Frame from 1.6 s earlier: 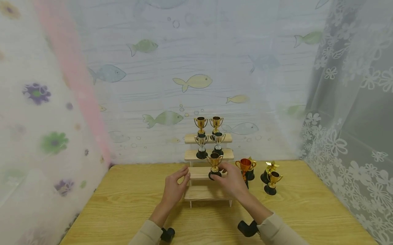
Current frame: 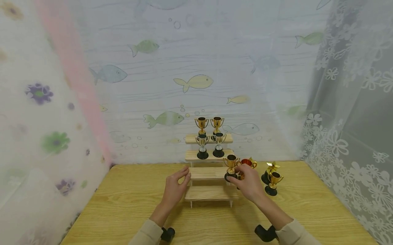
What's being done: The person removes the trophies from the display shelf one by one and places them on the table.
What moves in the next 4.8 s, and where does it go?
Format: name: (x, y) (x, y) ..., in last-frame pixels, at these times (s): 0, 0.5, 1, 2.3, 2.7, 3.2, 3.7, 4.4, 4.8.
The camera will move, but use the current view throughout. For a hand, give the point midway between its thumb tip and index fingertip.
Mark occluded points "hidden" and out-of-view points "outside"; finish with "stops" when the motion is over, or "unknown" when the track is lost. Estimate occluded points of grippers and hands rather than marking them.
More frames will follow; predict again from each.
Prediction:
small gold cup trophy with black base: (231, 167) (235, 168) (239, 169) (250, 174) (254, 177) (257, 180) (258, 183) stops
right hand: (228, 175) (232, 175) (236, 176) (247, 181) (250, 184) (253, 187) (254, 189) stops

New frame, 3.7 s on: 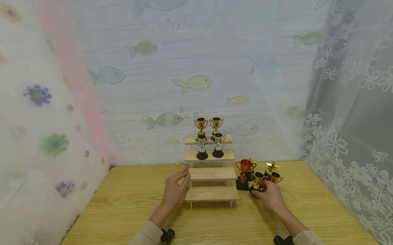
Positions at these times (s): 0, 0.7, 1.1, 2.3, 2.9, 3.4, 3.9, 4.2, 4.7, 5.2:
right hand: (254, 189) (254, 191) (254, 192) (263, 185) (260, 176) (248, 169) (240, 166) (235, 163) (229, 157) (224, 153)

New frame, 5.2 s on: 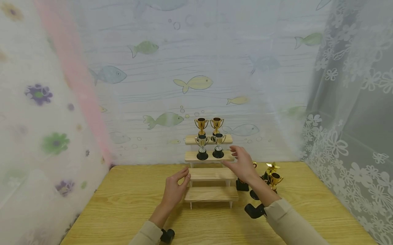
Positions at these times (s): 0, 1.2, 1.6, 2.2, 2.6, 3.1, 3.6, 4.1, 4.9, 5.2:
small silver cup trophy with black base: (219, 146) (219, 146) (218, 146) (219, 146) (220, 145) (224, 145) (228, 147) (234, 153) (244, 164) (246, 168)
right hand: (224, 153) (216, 150) (215, 150) (215, 150) (217, 151) (220, 152) (223, 155) (231, 161) (240, 172) (242, 175)

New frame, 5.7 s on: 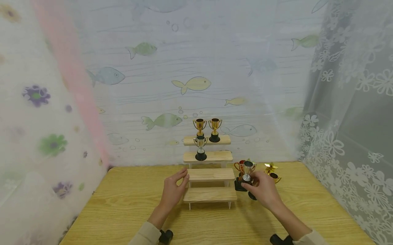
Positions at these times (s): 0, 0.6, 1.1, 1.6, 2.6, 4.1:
small silver cup trophy with black base: (247, 174) (247, 183) (247, 190) (247, 196) (246, 198) (245, 200)
right hand: (243, 181) (243, 191) (243, 198) (243, 203) (245, 200) (232, 170)

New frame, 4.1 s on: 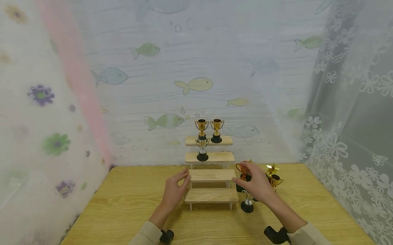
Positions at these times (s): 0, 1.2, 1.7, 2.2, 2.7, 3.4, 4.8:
right hand: (234, 171) (210, 157) (204, 154) (200, 154) (199, 154) (200, 154) (205, 158)

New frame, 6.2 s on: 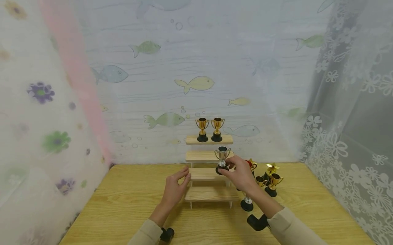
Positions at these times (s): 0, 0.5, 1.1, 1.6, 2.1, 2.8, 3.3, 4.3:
small silver cup trophy with black base: (222, 160) (232, 164) (246, 169) (255, 172) (265, 175) (276, 180) (276, 185) (274, 195)
right hand: (219, 167) (229, 171) (242, 176) (251, 180) (260, 182) (271, 185) (272, 191) (271, 200)

